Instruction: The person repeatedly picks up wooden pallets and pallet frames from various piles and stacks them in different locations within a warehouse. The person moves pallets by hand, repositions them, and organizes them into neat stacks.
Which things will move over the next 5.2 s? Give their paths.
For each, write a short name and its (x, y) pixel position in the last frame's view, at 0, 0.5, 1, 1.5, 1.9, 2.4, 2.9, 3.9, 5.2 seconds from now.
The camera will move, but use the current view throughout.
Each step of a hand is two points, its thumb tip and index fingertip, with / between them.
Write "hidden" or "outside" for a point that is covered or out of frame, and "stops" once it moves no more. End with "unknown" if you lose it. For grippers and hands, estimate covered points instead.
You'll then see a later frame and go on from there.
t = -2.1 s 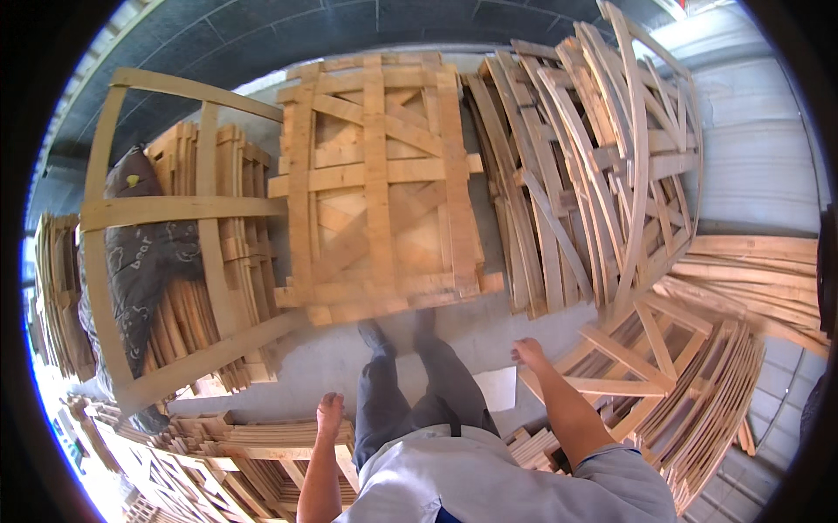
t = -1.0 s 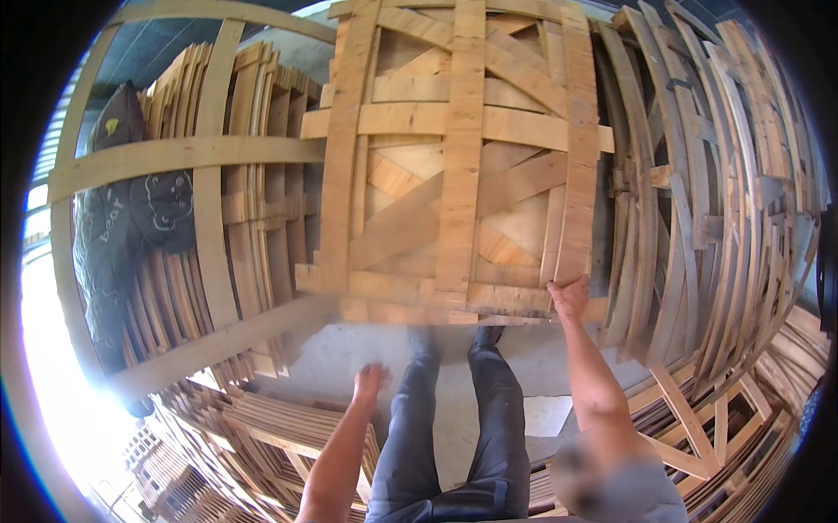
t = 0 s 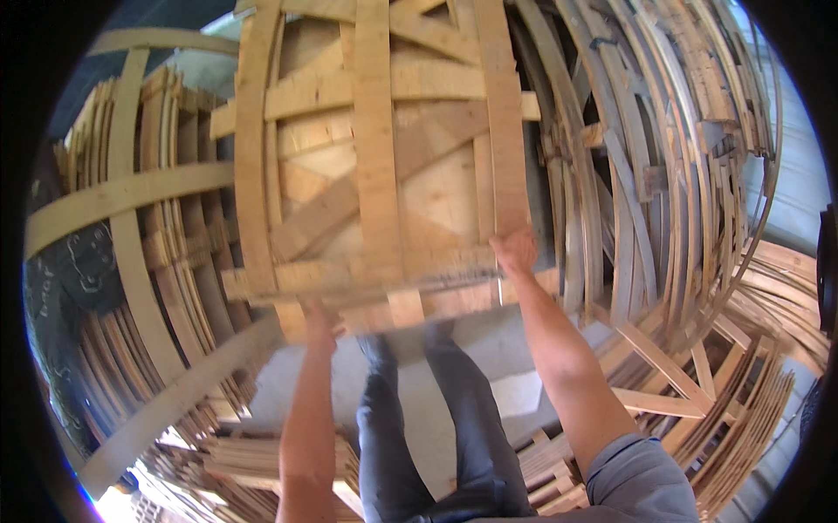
wooden slatted pallet frame with diagonal braces: (373, 89) (372, 83) (369, 80) (386, 127) (378, 187) (343, 167) (215, 301) (265, 365) outside
left hand: (316, 297)/(327, 307) (343, 287)/(323, 283) (355, 278)/(338, 265) (408, 389)/(394, 383) (545, 371)/(516, 365) (555, 393)/(522, 385) (535, 505)/(520, 476) outside outside
right hand: (494, 241)/(529, 227) (492, 243)/(529, 225) (502, 253)/(530, 235) (546, 384)/(579, 355) (531, 443)/(561, 415) (641, 395)/(620, 381) (704, 215)/(642, 200) (748, 163)/(661, 162) unknown

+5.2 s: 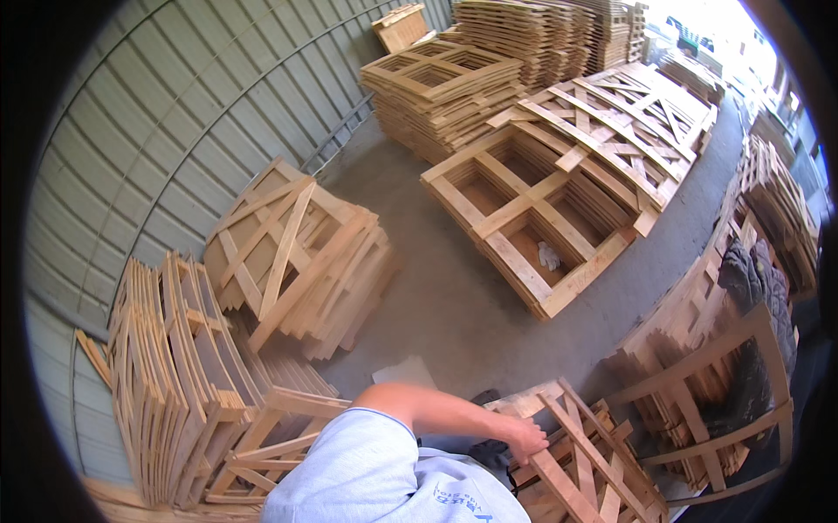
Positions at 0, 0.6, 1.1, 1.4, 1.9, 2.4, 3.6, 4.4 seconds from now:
wooden slatted pallet frame with diagonal braces: (585, 473) (583, 455) (525, 374) (493, 338) (423, 197) (319, 111) (281, 225) (279, 222)
left hand: (520, 467)/(537, 448) (456, 454)/(471, 443) (390, 402)/(403, 390) (369, 411)/(381, 393) (377, 398)/(370, 371) (372, 325)/(330, 311) (353, 280)/(345, 292) (300, 258)/(299, 270)
right hand: (686, 487)/(679, 478) (698, 431)/(692, 423) (650, 349)/(647, 348) (575, 288)/(576, 285) (322, 143)/(343, 126) (214, 24)/(243, 0) (460, 241)/(463, 244) (386, 227)/(398, 236)

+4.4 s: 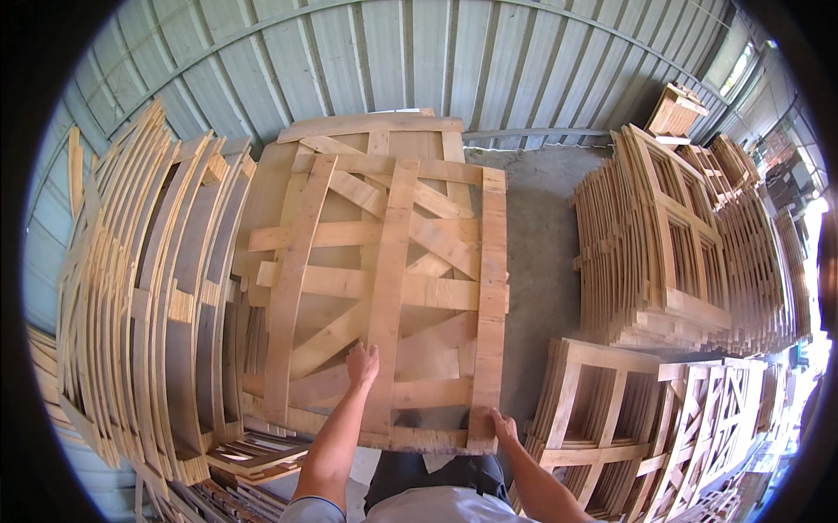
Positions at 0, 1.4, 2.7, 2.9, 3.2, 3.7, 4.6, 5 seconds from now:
wooden slatted pallet frame with diagonal braces: (389, 286) (374, 228) (370, 228) (368, 227) (369, 228) (368, 242) (370, 248) (370, 249)
left hand: (374, 345)/(362, 346) (306, 338)/(294, 340) (282, 347)/(261, 345) (289, 343)/(259, 336) (289, 344)/(260, 339) (285, 361)/(259, 358) (277, 398)/(286, 401) (277, 392)/(288, 393)
right hand: (493, 411)/(492, 418) (503, 378)/(513, 382) (489, 369)/(496, 377) (489, 365)/(495, 374) (487, 362)/(497, 372) (489, 376)/(499, 385) (490, 387)/(489, 391) (497, 391)/(488, 393)

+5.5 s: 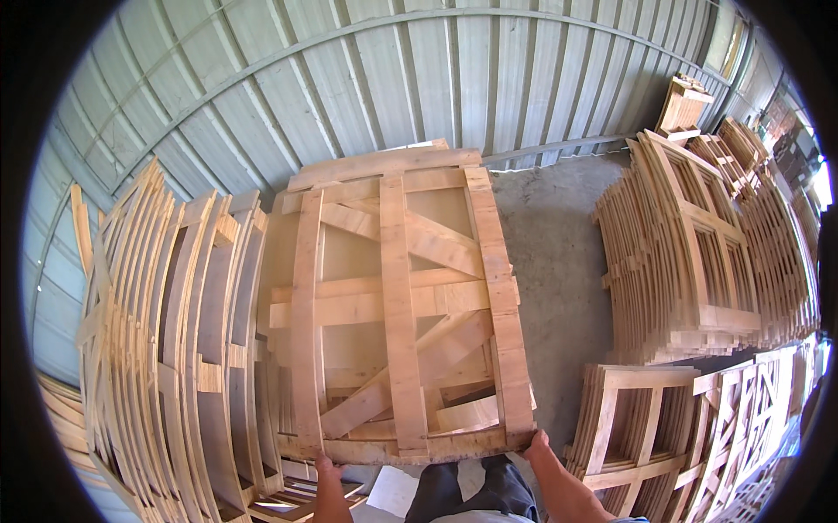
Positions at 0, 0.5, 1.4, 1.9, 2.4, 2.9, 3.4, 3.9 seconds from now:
wooden slatted pallet frame with diagonal braces: (397, 302) (398, 302) (404, 299) (402, 299) (399, 296) (395, 294) (400, 291) (414, 277)
left hand: (316, 446)/(325, 447) (319, 446)/(324, 448) (322, 443)/(329, 444) (316, 445)/(330, 446) (303, 448)/(319, 445) (285, 452)/(305, 445) (276, 461)/(291, 452) (248, 475)/(261, 453)
right hand: (533, 424)/(528, 427) (537, 427)/(530, 427) (535, 419)/(539, 424) (537, 419)/(538, 412) (543, 409)/(544, 414) (543, 384)/(544, 395) (549, 381)/(550, 392) (546, 379)/(542, 394)

